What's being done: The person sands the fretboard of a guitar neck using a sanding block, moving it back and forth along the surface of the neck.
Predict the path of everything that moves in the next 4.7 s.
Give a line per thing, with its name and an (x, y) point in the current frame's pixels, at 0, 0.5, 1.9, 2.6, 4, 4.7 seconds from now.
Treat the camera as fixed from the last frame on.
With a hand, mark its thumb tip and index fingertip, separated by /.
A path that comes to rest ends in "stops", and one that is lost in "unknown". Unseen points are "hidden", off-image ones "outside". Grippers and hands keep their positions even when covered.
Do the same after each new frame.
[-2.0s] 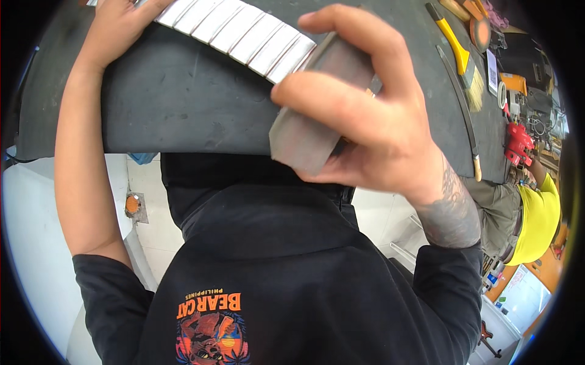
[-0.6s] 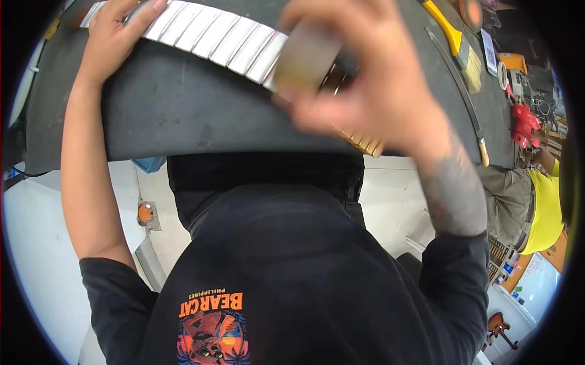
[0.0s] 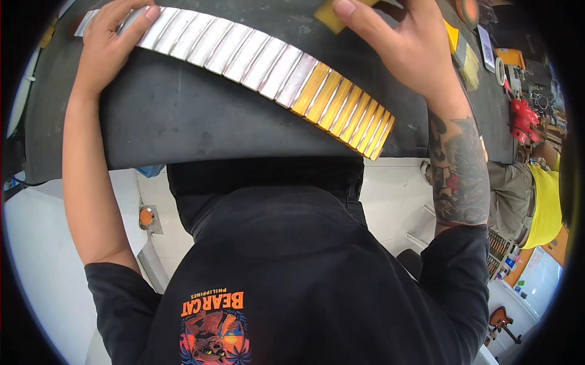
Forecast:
gray and yellow sanding block: (336, 11) (278, 77) (274, 75) (295, 25) (259, 104) (235, 97)
guitar neck with taped fretboard: (229, 49) (216, 38) (215, 38) (218, 43) (212, 37) (206, 32)
left hand: (145, 14)/(142, 9) (158, 15)/(150, 12) (154, 16)/(146, 13) (152, 18)/(145, 15) (158, 13)/(149, 13) (160, 15)/(153, 11)
right hand: (336, 22)/outside (271, 93)/(249, 44) (264, 98)/(239, 52) (276, 70)/(266, 5) (259, 111)/(233, 51) (249, 115)/(211, 66)

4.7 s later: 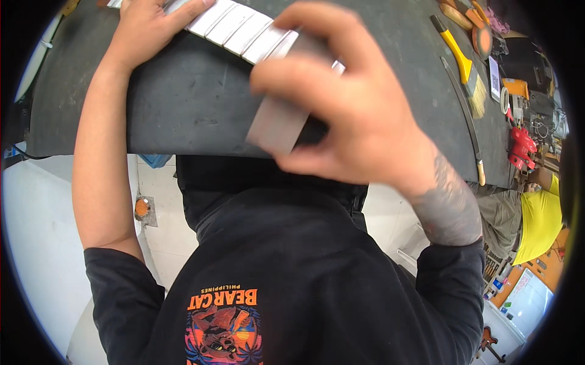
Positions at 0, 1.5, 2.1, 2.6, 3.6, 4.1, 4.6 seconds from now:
gray and yellow sanding block: (289, 100) (341, 34) (413, 21) (449, 134) (455, 172) (447, 187) (419, 123)
guitar neck with taped fretboard: (249, 31) (258, 40) (258, 46) (254, 53) (322, 91) (313, 85) (305, 92)
left hand: (208, 4)/outside outside outside (200, 49)/outside (285, 141)/(249, 61) (208, 140)/(170, 59) (213, 137)/(160, 81)
right hand: (294, 120)/(278, 67) (305, 89)/(304, 9) (395, 30)/outside (439, 140)/(473, 111) (438, 177)/(471, 175) (420, 189)/(471, 194) (389, 148)/(447, 140)

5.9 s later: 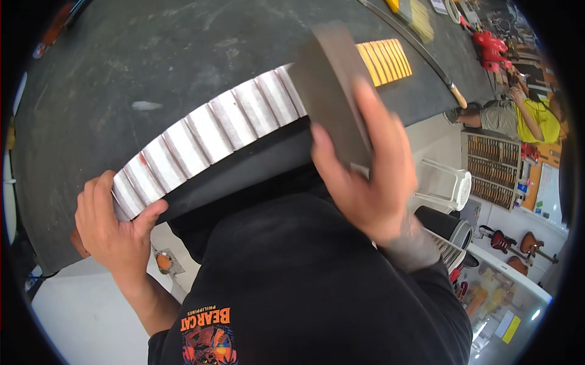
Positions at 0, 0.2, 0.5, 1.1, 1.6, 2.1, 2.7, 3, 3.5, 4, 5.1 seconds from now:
gray and yellow sanding block: (336, 96) (298, 44) (306, 63) (359, 165) (252, 23) (257, 29) (306, 139) (267, 46) (271, 78) (324, 125) (283, 55)
guitar neck with taped fretboard: (229, 122) (230, 122) (234, 129) (228, 102) (224, 121) (227, 114) (226, 98) (228, 89) (216, 119) (228, 132) (227, 127)
left hand: (174, 202)/(113, 174) (170, 200)/(111, 173) (174, 207)/(114, 178) (162, 189)/(108, 167) (172, 198)/(112, 175) (165, 199)/(109, 174) (151, 198)/(101, 176) (152, 197)/(101, 175) (163, 193)/(108, 172) (179, 196)/(117, 176) (173, 197)/(115, 176)
right hand: (326, 123)/(357, 74) (300, 88)/(320, 29) (303, 96)/(321, 39) (339, 185)/(393, 173) (271, 78)/(275, 19) (286, 108)/(288, 44) (302, 170)/(312, 128) (272, 122)/(274, 55) (293, 135)/(303, 86) (310, 141)/(332, 93) (290, 102)/(301, 41)

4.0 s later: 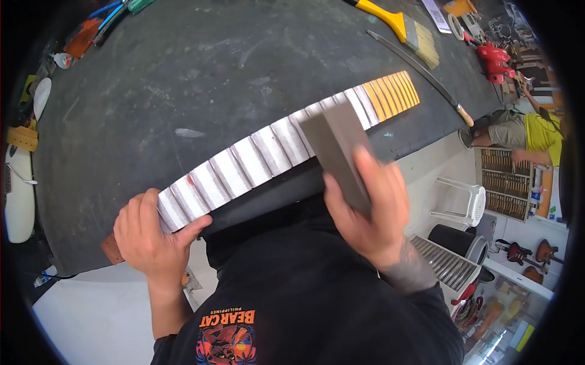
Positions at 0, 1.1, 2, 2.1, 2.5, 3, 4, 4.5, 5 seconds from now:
gray and yellow sanding block: (343, 155) (308, 95) (283, 91) (333, 162) (309, 122) (332, 171) (339, 180) (364, 209) (267, 101)
right hand: (331, 168)/(349, 130) (313, 134)/(323, 85) (298, 129)/(303, 72) (321, 172)/(341, 136) (311, 156)/(324, 116) (316, 175)/(334, 144) (321, 180)/(337, 153) (343, 223)/(387, 208) (280, 143)/(282, 93)

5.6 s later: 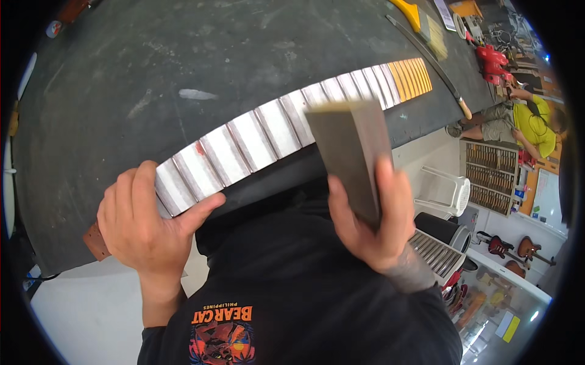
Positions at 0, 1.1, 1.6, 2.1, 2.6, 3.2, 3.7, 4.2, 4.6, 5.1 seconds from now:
gray and yellow sanding block: (352, 160) (301, 63) (298, 53) (313, 60) (264, 57) (331, 171) (339, 182) (331, 166) (298, 98) (302, 165)
guitar neck with taped fretboard: (261, 137) (257, 131) (257, 131) (250, 137) (241, 142) (252, 143) (246, 145) (248, 143) (243, 142) (252, 142)
right hand: (330, 164)/(369, 128) (303, 114)/(327, 59) (304, 114)/(326, 57) (301, 106)/(338, 39) (272, 101)/(283, 30) (308, 175)/(346, 146) (312, 189)/(361, 175) (312, 179)/(345, 145) (301, 146)/(322, 89) (290, 180)/(315, 143)

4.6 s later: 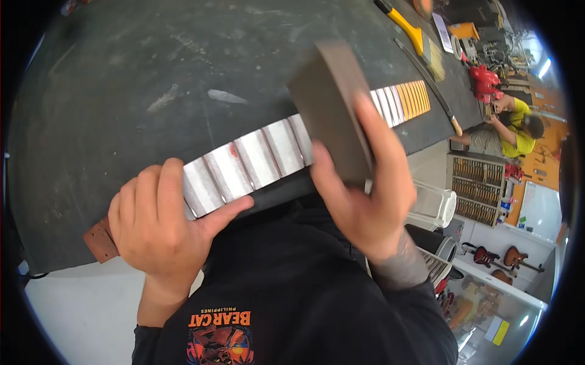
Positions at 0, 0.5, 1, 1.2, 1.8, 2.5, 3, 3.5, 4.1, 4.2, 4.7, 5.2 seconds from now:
gray and yellow sanding block: (334, 114) (336, 174) (332, 160) (306, 112) (346, 201) (296, 87) (344, 216) (259, 91) (297, 157) (318, 213) (313, 216) (313, 215)
left hand: (245, 195)/(171, 164) (249, 195)/(178, 161) (252, 200)/(178, 164) (252, 201)/(173, 168) (256, 209)/(176, 175) (249, 203)/(171, 170) (245, 206)/(172, 163) (164, 263)/(117, 152) (169, 238)/(170, 181) (171, 238)/(173, 179) (171, 238)/(170, 174) (177, 240)/(167, 171)
right hand: (326, 157)/(363, 110) (314, 187)/(360, 156) (308, 174)/(353, 132) (302, 161)/(340, 109) (318, 212)/(367, 198) (294, 147)/(327, 77) (309, 233)/(364, 227) (269, 145)/(286, 72) (286, 192)/(315, 153) (298, 219)/(339, 204) (291, 222)/(318, 210) (291, 216)/(321, 208)

